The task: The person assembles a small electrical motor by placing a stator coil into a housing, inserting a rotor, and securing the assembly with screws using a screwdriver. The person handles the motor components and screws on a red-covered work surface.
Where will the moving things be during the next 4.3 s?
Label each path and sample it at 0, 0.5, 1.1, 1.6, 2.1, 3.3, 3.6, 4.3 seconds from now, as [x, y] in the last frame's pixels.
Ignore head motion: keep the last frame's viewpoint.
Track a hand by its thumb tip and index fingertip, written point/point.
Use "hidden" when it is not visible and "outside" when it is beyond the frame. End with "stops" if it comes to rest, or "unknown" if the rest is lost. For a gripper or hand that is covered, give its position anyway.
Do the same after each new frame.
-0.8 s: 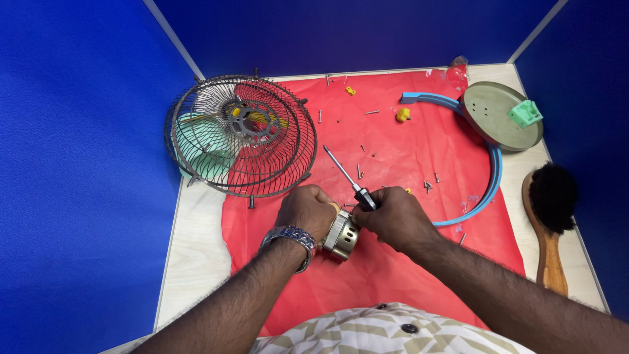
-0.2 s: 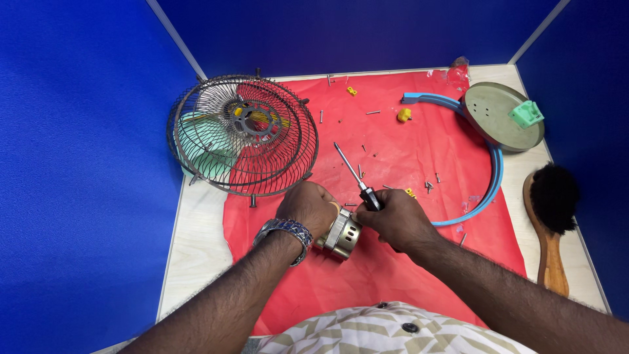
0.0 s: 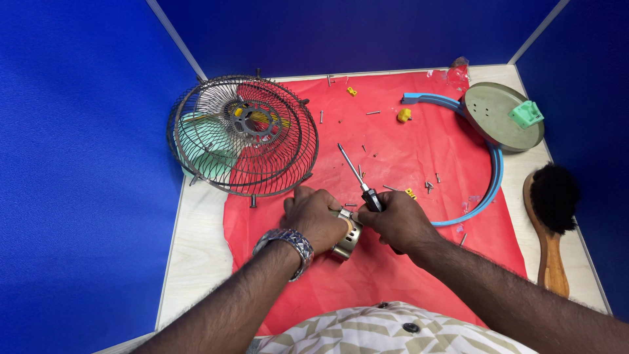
metal fan motor: [346, 235] [347, 225] [336, 191] [326, 190] [321, 195] [316, 192] [317, 192] [312, 197]
black-handled screwdriver: [369, 194] [371, 195] [425, 168] [443, 208] [429, 210] [423, 207] [421, 209] [416, 208]
left hand: [347, 231]/[335, 214] [352, 247]/[335, 203] [350, 214]/[314, 170] [341, 216]/[304, 163] [337, 220]/[299, 168] [330, 220]/[292, 165] [330, 221]/[294, 158] [325, 223]/[289, 163]
right hand: [361, 216]/[370, 223] [355, 212]/[364, 219] [435, 193]/[439, 165] [465, 231]/[470, 209] [449, 240]/[446, 213] [449, 233]/[456, 229] [444, 242]/[452, 225] [443, 240]/[451, 226]

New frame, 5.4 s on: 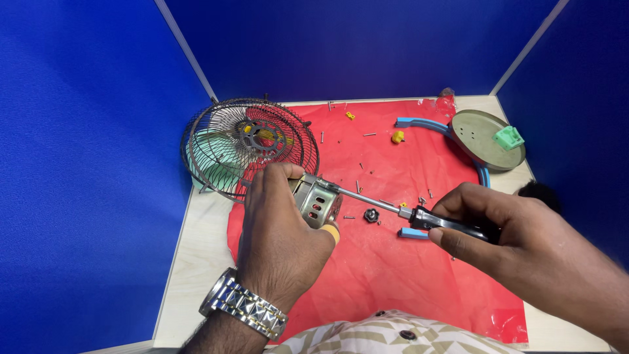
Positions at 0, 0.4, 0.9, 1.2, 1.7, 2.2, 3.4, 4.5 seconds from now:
black-handled screwdriver: [412, 215] [410, 218] [408, 217] [408, 215] [403, 214] [402, 209] [396, 217] [399, 214]
left hand: [328, 224]/[296, 174] [330, 226]/[298, 171] [329, 227]/[296, 170] [333, 223]/[299, 165] [328, 222]/[301, 158] [326, 219]/[298, 163] stops
right hand: [437, 238]/[436, 228] [434, 243]/[437, 225] [431, 244]/[436, 232] [430, 241]/[437, 231] [420, 240]/[423, 221] [433, 233]/[435, 230] [417, 251]/[430, 229] [415, 243]/[424, 221]

